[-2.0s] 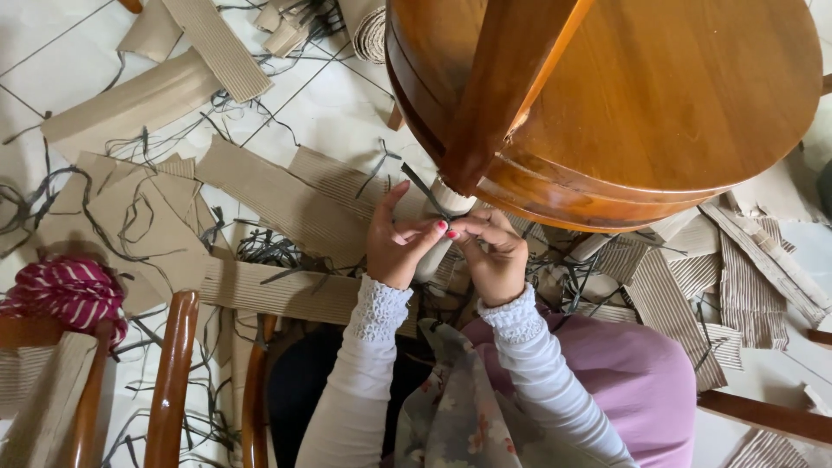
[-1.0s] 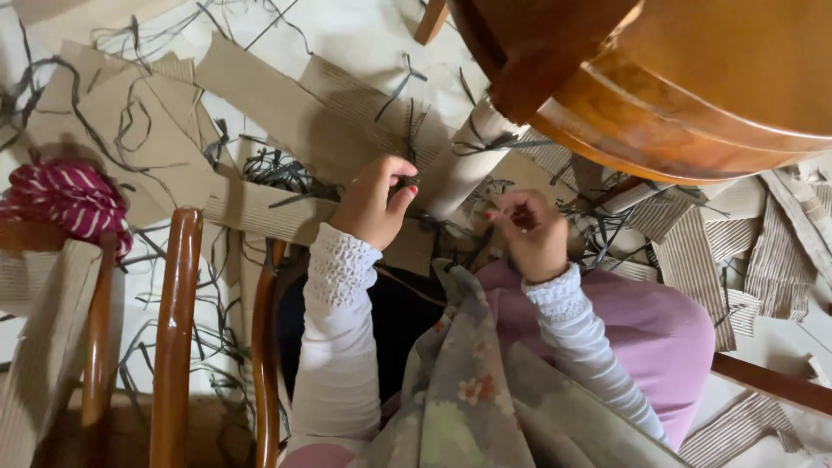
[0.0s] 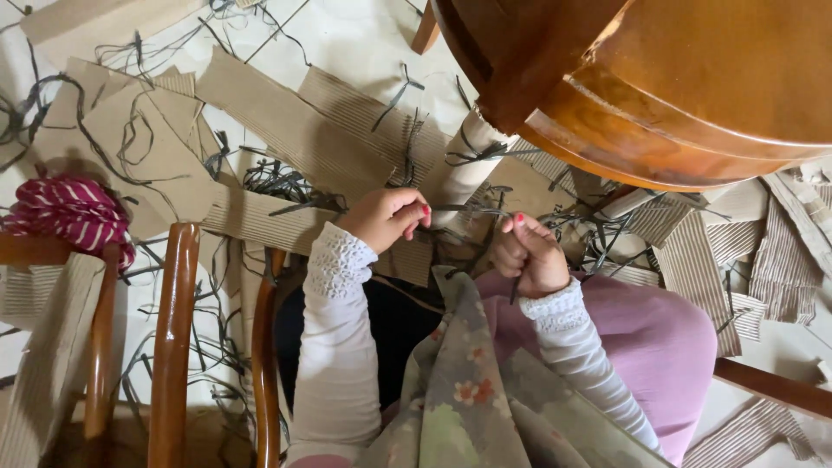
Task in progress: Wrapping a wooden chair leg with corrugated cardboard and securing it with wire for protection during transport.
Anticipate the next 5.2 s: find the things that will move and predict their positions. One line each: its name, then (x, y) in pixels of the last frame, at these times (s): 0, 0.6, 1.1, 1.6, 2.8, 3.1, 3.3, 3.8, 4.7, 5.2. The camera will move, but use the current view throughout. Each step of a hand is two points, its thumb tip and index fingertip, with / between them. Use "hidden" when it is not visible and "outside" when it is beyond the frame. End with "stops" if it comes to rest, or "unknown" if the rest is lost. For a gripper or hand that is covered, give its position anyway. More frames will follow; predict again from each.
black tie string: (465, 209) (455, 241) (469, 253) (489, 213) (425, 142) (410, 152) (411, 170) (467, 219) (446, 195) (453, 210)
left hand: (425, 208)/(427, 227) (430, 219)/(427, 237) (427, 230)/(422, 247) (420, 200)/(414, 176) (408, 132)/(418, 128) (393, 139)/(405, 138) (413, 169)/(420, 174) (461, 216)/(463, 208) (453, 196)/(438, 180) (458, 226)/(445, 213)
right hand: (518, 220)/(504, 228) (471, 257)/(476, 242) (502, 273)/(498, 274) (576, 242)/(573, 234) (489, 181)/(481, 183) (478, 192)/(479, 188) (479, 210)/(480, 198) (472, 231)/(469, 232) (464, 218)/(450, 215) (455, 216)/(451, 215)

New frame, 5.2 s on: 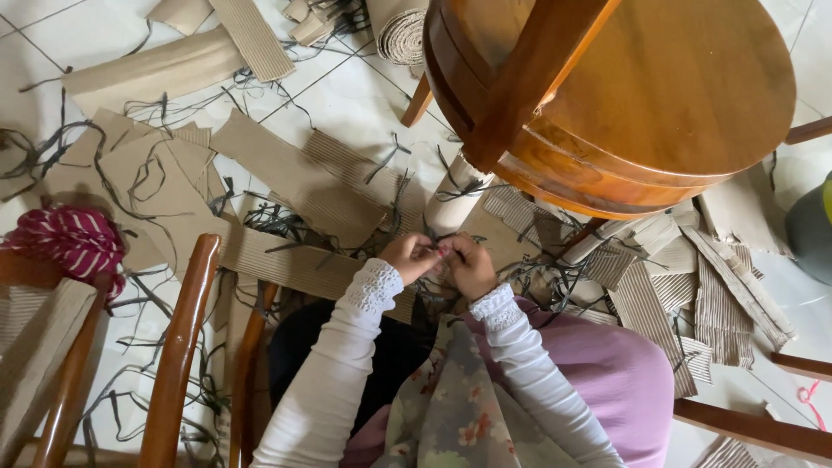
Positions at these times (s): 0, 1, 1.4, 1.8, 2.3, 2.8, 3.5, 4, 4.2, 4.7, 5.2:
black tie string: (437, 244) (423, 236) (427, 231) (431, 240) (440, 236) (427, 243) (426, 227) (425, 243) (425, 228) (428, 226) (431, 231)
left hand: (442, 258)/(430, 249) (397, 204)/(407, 211) (389, 196)/(401, 203) (412, 219)/(406, 222) (432, 232)/(423, 226) (440, 241)/(435, 237) (434, 234)/(431, 231) (421, 253)/(425, 239) (421, 251)/(426, 241) (430, 230)/(422, 226) (427, 244)/(423, 212)
right hand: (439, 250)/(435, 249) (435, 256)/(434, 258) (448, 257)/(457, 261) (440, 248)/(447, 248) (446, 247)/(452, 251) (419, 253)/(423, 257) (442, 240)/(433, 231) (438, 239)/(421, 224) (434, 238)/(421, 221) (436, 240)/(430, 237) (435, 235)/(435, 232)

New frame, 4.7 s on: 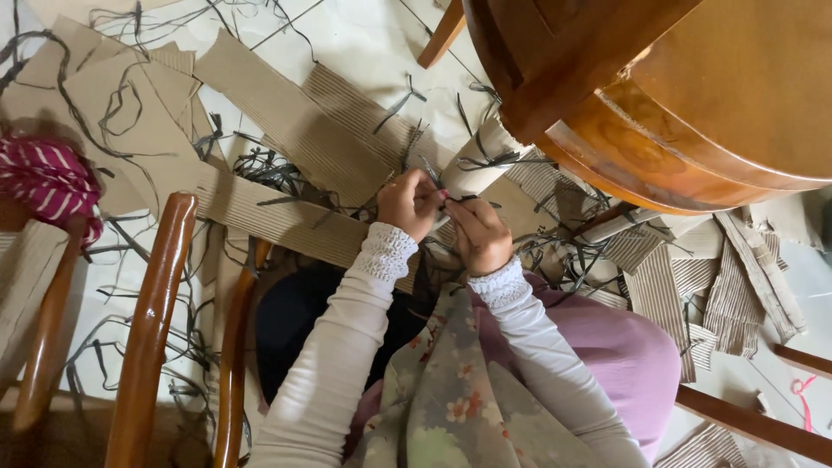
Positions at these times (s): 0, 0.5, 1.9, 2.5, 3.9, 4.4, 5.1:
black tie string: hidden hidden hidden hidden (469, 273) (482, 252) (451, 241)
left hand: (444, 194)/(435, 190) (439, 211)/(438, 175) (443, 204)/(421, 182) (433, 195)/(410, 175) (461, 290)/(466, 274) (450, 265)/(453, 238) (430, 220)/(425, 238)
right hand: (450, 210)/(444, 205) (451, 204)/(450, 200) (450, 208)/(448, 205) (457, 206)/(457, 208) (478, 225)/(475, 227) (526, 218)/(518, 219) (469, 266)/(473, 272)

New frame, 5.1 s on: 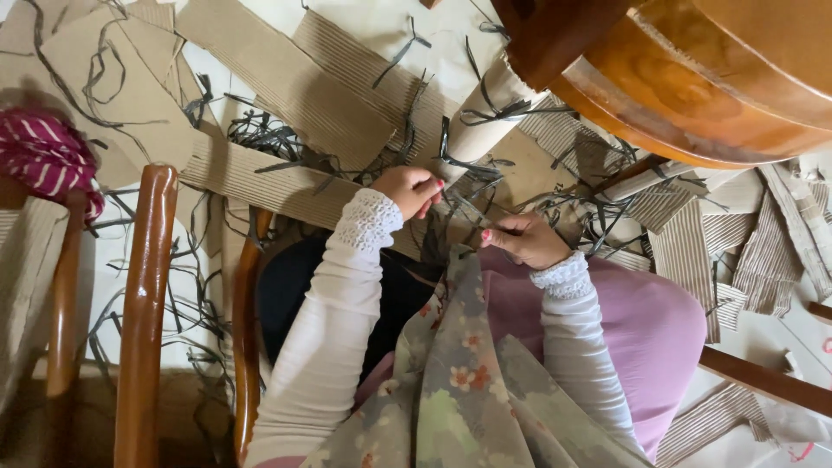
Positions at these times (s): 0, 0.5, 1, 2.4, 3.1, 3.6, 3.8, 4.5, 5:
black tie string: (463, 208) (473, 234) (462, 211) (434, 199) (449, 202) (444, 208) (449, 206) stops
left hand: (440, 185)/(435, 205) (459, 233)/(468, 229) (431, 207)/(434, 209) (421, 164)/(421, 160) (428, 210)/(422, 222) (440, 198)/(452, 202) (437, 198)/(457, 203) (442, 202)/(447, 202) (440, 204)/(444, 203)
right hand: (483, 234)/(488, 239) (459, 244)/(463, 238) (491, 210)/(493, 202) (479, 159)/(476, 163) (463, 188)/(462, 182) (449, 218)/(447, 209) (451, 218)/(444, 211) (460, 201)/(457, 195) (449, 193)/(449, 190)

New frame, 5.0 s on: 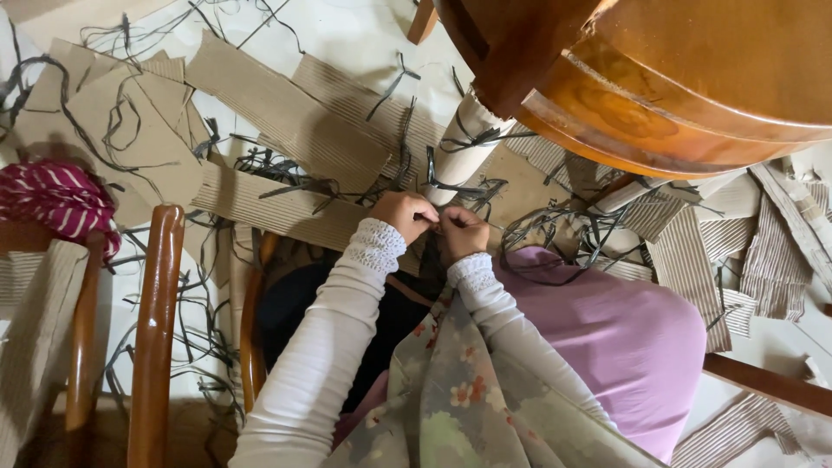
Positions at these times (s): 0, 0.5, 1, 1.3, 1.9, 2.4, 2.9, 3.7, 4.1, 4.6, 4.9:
black tie string: (438, 218) (430, 219) (428, 214) (427, 206) (421, 219) (430, 213) (430, 209) (440, 209) (425, 210) (425, 209) (425, 202)
left hand: (432, 221)/(437, 221) (428, 224)/(432, 221) (418, 208)/(418, 205) (414, 197)/(411, 193) (414, 188)/(407, 186) (428, 188)/(418, 193) (432, 194)/(424, 193) (439, 206)/(437, 202) (427, 209)/(425, 218) (431, 209)/(421, 215) (433, 206)/(426, 202)
right hand: (442, 211)/(442, 208) (436, 209)/(440, 216) (438, 216)/(436, 229) (434, 221)/(433, 225) (434, 232)/(435, 233) (432, 229)/(432, 235) (437, 226)/(437, 231) (442, 224)/(437, 216) (427, 212)/(417, 211) (428, 214)/(425, 210) (434, 217)/(432, 213)

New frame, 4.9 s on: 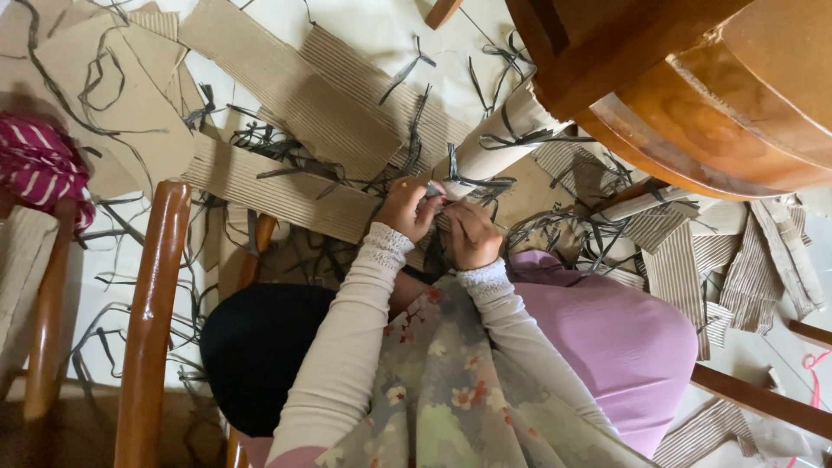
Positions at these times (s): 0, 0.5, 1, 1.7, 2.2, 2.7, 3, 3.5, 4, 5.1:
corrugated cardboard strip: (298, 198) (298, 198) (298, 198) (298, 198) (298, 198) (298, 198) (298, 198) (310, 198) (324, 214) (313, 219)
left hand: (446, 198)/(439, 193) (443, 196)/(429, 179) (439, 214)/(428, 186) (436, 206)/(425, 180) (431, 205)/(408, 175) (423, 197)/(405, 188) (419, 187)/(404, 186) (403, 251)/(411, 239) (390, 248)/(394, 232) (394, 245)/(384, 238)
right hand: (448, 209)/(446, 206) (445, 207)/(443, 202) (446, 203)/(451, 200) (442, 203)/(439, 199) (440, 206)/(439, 204) (443, 204)/(455, 205) (452, 202)/(473, 213) (415, 256)/(426, 233) (423, 253)/(418, 249) (403, 241)/(402, 236)

